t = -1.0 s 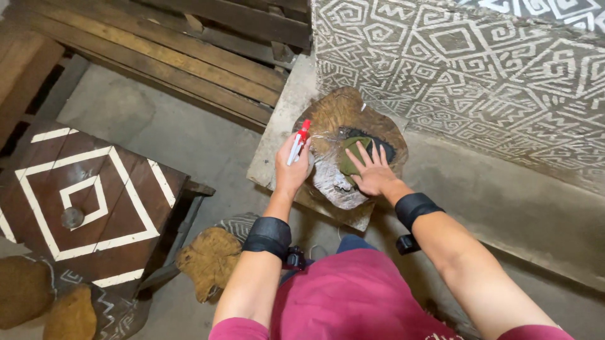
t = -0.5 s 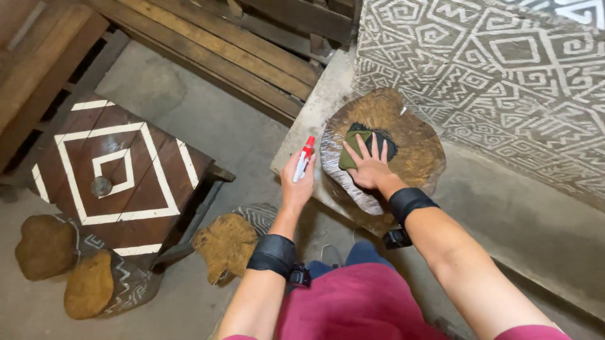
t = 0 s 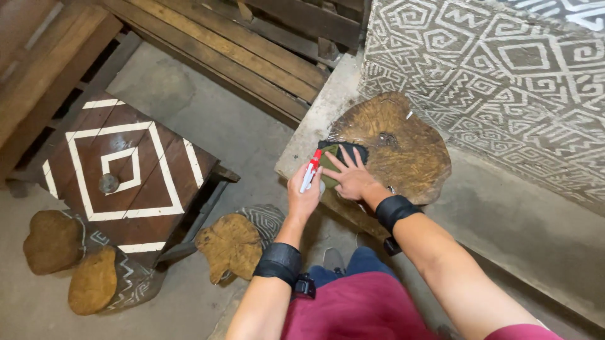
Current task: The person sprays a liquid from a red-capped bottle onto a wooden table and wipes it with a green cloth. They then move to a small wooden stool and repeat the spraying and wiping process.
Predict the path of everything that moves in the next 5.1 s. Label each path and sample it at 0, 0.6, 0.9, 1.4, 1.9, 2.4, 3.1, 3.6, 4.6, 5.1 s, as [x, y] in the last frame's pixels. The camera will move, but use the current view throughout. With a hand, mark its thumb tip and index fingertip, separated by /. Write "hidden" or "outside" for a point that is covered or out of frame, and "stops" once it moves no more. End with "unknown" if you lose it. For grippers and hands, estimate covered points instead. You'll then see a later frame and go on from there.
white spray bottle with red nozzle: [312, 177] [346, 187] [364, 173] [377, 166] [359, 177] [327, 204] [350, 197] [380, 163] [377, 169] [377, 169]
green and black cloth: [340, 160] [371, 189] [398, 170] [424, 140] [401, 185] [368, 196] [413, 182] [432, 164] [401, 212] [345, 234]
left hand: [320, 169]/[316, 167] [357, 179]/[353, 172] [372, 167]/[368, 158] [380, 155]/[376, 151] [365, 167]/[361, 161] [335, 193]/[331, 188] [359, 183]/[355, 181] [391, 156]/[383, 148] [414, 243]/[391, 190] [327, 237]/[333, 223]
right hand: [339, 189]/[320, 169] [370, 212]/[355, 188] [397, 191]/[385, 166] [421, 162]/[417, 137] [391, 211]/[385, 184] [366, 225]/[350, 198] [427, 184]/[421, 172] [451, 159]/[437, 157] [410, 187]/[395, 184] [375, 238]/[369, 216]

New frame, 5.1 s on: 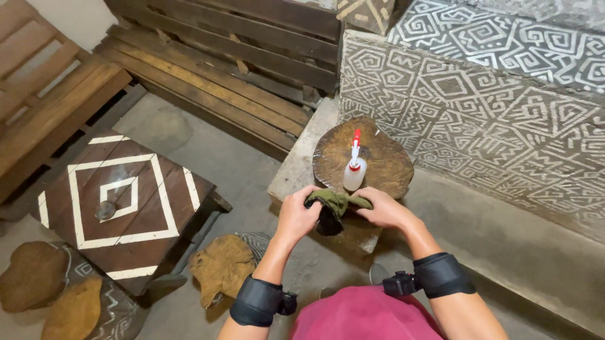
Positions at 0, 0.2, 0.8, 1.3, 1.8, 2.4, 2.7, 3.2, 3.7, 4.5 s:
green and black cloth: [333, 207] [324, 202] [289, 190] [295, 199] [312, 221] [316, 209] [309, 214] [304, 195] [279, 179] [303, 180]
left hand: [319, 199]/[323, 190] [323, 203]/[322, 192] [249, 191]/[250, 185] [294, 192]/[293, 171] [317, 209]/[302, 171] [295, 204]/[295, 197] [273, 201]/[276, 194] [298, 195]/[274, 159] [277, 148]/[262, 121] [278, 175]/[284, 168]
right hand: [357, 214]/[351, 199] [326, 229]/[321, 191] [331, 183]/[322, 176] [306, 188]/[300, 172] [316, 210]/[305, 179] [322, 202]/[316, 184] [331, 194]/[324, 186] [312, 164]/[307, 144] [307, 179]/[298, 171] [315, 151]/[305, 162]

